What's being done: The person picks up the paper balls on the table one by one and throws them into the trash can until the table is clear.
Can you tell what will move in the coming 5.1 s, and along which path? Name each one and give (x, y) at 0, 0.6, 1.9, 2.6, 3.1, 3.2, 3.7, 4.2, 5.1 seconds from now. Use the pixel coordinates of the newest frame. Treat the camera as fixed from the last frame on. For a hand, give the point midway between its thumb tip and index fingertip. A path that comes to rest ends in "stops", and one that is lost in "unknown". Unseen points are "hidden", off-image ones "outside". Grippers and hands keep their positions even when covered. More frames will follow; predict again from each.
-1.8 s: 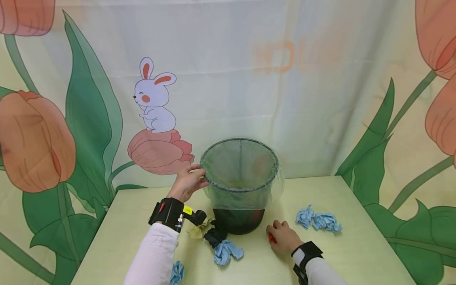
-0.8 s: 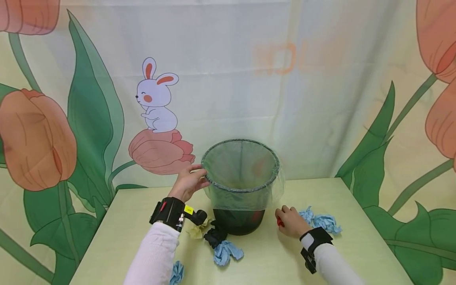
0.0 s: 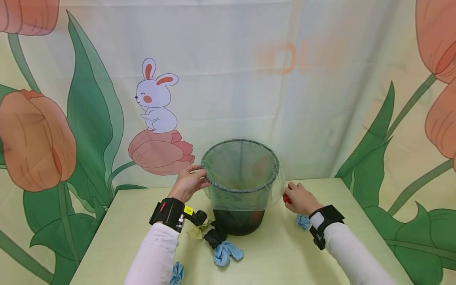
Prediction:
red crumpled paper ball: (286, 199) (289, 181) (281, 155) (264, 155) (254, 158) (253, 158) (250, 159) (235, 188) (235, 188)
right hand: (274, 192) (277, 177) (268, 154) (252, 154) (243, 157) (242, 157) (238, 157) (237, 158) (256, 154)

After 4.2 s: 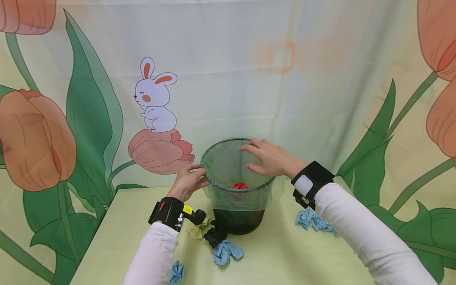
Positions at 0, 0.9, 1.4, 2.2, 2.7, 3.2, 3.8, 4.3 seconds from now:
right hand: (237, 157) (256, 153) (270, 157) (291, 168) (296, 183) (301, 199) (302, 215) (299, 223)

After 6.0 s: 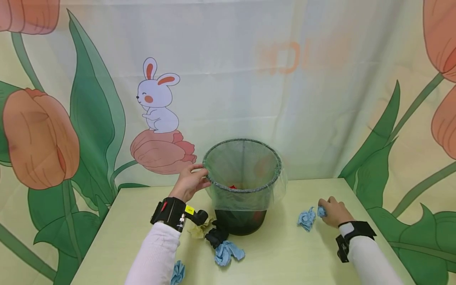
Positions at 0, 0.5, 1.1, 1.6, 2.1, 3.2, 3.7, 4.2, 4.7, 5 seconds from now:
light blue crumpled paper ball: (322, 212) (322, 201) (313, 179) (301, 163) (292, 156) (267, 157) (260, 160) (259, 161) (241, 216) (241, 216)
right hand: (305, 205) (305, 194) (297, 175) (287, 161) (279, 154) (256, 156) (248, 159) (246, 159) (245, 155) unknown

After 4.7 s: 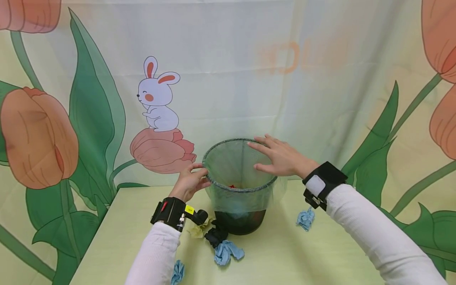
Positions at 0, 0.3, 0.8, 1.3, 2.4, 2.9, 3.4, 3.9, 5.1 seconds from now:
light blue crumpled paper ball: (306, 219) (306, 219) (306, 219) (306, 219) (306, 219) (306, 219) (306, 219) (301, 230) (303, 217)

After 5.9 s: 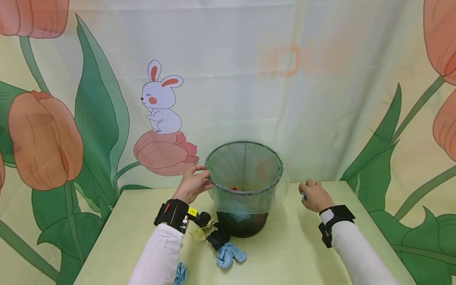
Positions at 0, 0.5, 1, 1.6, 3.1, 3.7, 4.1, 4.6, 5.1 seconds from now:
light blue crumpled paper ball: (304, 196) (303, 184) (303, 171) (296, 158) (265, 156) (255, 186) hidden hidden hidden
right hand: (289, 190) (289, 179) (289, 168) (282, 157) (252, 157) (245, 159) (243, 157) (244, 158) (252, 154)

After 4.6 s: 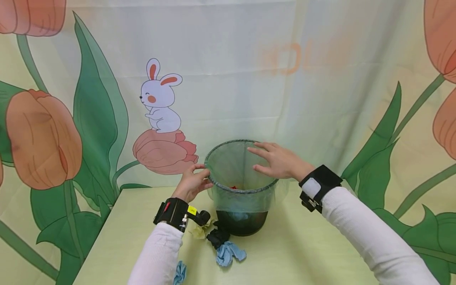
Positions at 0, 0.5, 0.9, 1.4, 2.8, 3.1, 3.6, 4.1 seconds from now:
left hand: (205, 166) (205, 166) (205, 166) (205, 166) (205, 166) (206, 166) (203, 166) (201, 186)
right hand: (244, 157) (251, 153) (260, 153) (269, 154) (268, 161) stops

